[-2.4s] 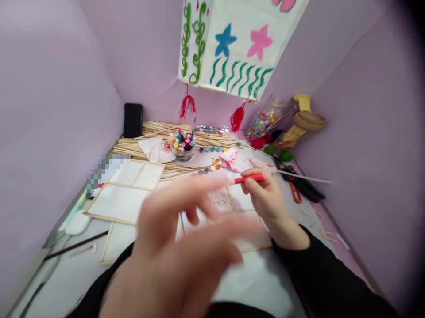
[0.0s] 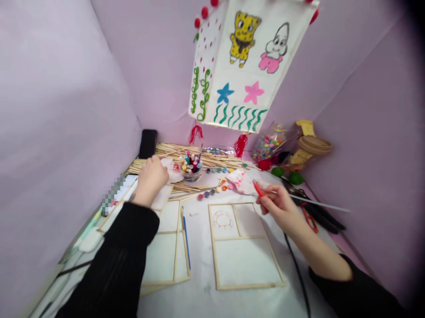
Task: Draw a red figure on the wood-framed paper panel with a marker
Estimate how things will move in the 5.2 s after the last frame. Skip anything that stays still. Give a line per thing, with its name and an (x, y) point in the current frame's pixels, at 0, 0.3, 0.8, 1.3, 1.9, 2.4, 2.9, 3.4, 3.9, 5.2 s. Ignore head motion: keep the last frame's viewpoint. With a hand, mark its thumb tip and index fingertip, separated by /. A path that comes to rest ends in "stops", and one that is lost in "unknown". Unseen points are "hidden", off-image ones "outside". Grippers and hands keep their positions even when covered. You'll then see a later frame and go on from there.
red marker: (260, 193) (286, 211) (296, 214) (292, 214) (294, 214) (300, 220) (308, 231) (305, 231) (239, 208) (238, 208)
left hand: (166, 169)/(161, 160) (160, 153)/(143, 145) (146, 163)/(142, 160) (149, 159)/(145, 155) (146, 161)/(142, 154) (142, 164)/(142, 155) (142, 164)/(142, 154) (142, 163)/(143, 154) (149, 159)/(145, 155) (148, 154)/(146, 143)
right hand: (260, 196)/(265, 194) (285, 211)/(291, 213) (291, 222)/(299, 221) (289, 222)/(297, 221) (292, 220)/(299, 220) (290, 223)/(293, 215) (294, 224)/(305, 232) (293, 224)/(302, 233) (233, 211)/(234, 210) (231, 211)/(231, 209)

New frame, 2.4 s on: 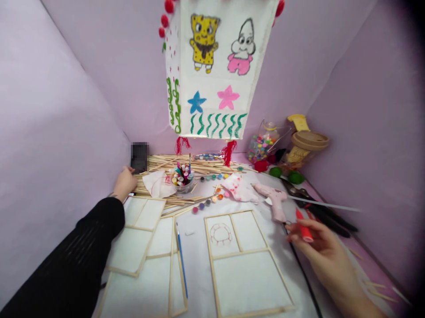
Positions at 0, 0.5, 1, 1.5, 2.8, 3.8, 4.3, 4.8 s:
red marker: (303, 231) (313, 243) (310, 243) (234, 223) stops
left hand: (134, 180)/(133, 170) (134, 180)/(134, 170) (134, 179)/(134, 170) (140, 174)/(136, 170) (139, 169)/(136, 158) unknown
right hand: (293, 234)/(296, 223) (298, 234)/(312, 242) (297, 234)/(309, 243) (229, 226)/(230, 224) stops

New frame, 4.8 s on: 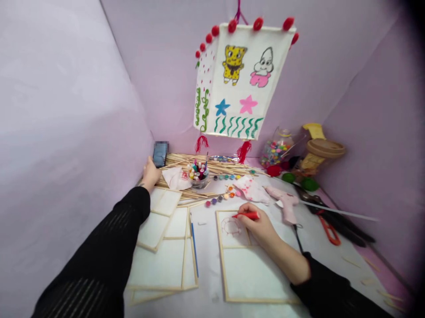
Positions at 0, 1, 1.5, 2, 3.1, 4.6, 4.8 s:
red marker: (246, 216) (245, 216) (258, 208) (255, 207) (238, 216) stops
left hand: (163, 164)/(157, 159) (242, 283)/(235, 285) (224, 258)/(222, 264) (226, 264)/(222, 269) (225, 262)/(229, 254) stops
right hand: (240, 217)/(240, 216) (238, 217)/(239, 216) (250, 201)/(254, 207) (249, 199)/(254, 207) (232, 217)/(232, 217) (235, 216)/(235, 216) (236, 217)/(236, 217)

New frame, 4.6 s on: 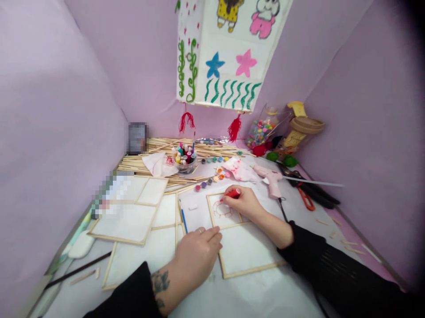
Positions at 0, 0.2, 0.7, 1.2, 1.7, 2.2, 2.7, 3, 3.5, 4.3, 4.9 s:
red marker: (230, 194) (231, 195) (237, 191) stops
left hand: (218, 244)/(221, 237) (218, 244)/(221, 238) (218, 244)/(221, 240) (218, 245)/(221, 240) (219, 244)/(221, 240) (220, 244)/(221, 239) (219, 247)/(221, 240) (220, 248)/(221, 240) (220, 250)/(222, 241) (224, 260)/(222, 239) (223, 259)/(221, 239)
right hand: (225, 198)/(225, 198) (227, 198)/(227, 198) (230, 189)/(233, 192) stops

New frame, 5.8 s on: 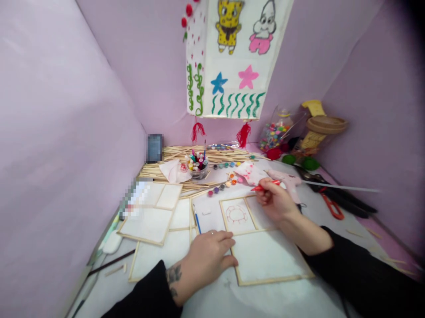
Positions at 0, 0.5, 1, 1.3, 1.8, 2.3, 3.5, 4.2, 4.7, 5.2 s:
red marker: (268, 186) (253, 210) (257, 208) (256, 207) (255, 208) (249, 219) (243, 221) stops
right hand: (260, 183)/(265, 186) (246, 211)/(244, 207) (251, 208)/(254, 208) (249, 206)/(251, 206) (249, 207)/(251, 208) (244, 222)/(244, 220) (238, 222)/(237, 222) stops

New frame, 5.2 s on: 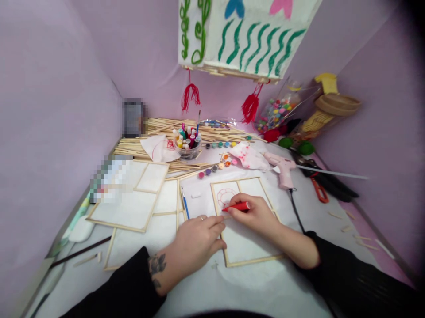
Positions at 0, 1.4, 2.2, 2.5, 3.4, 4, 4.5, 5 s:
red marker: (237, 208) (239, 206) (240, 207) (241, 205) (235, 205) (236, 206) (236, 208) (250, 206)
right hand: (232, 209)/(230, 209) (233, 207)/(232, 207) (233, 208)/(232, 209) (234, 207)/(233, 208) (229, 206)/(227, 206) (231, 208)/(229, 208) (229, 210)/(229, 211) (244, 206)/(243, 206)

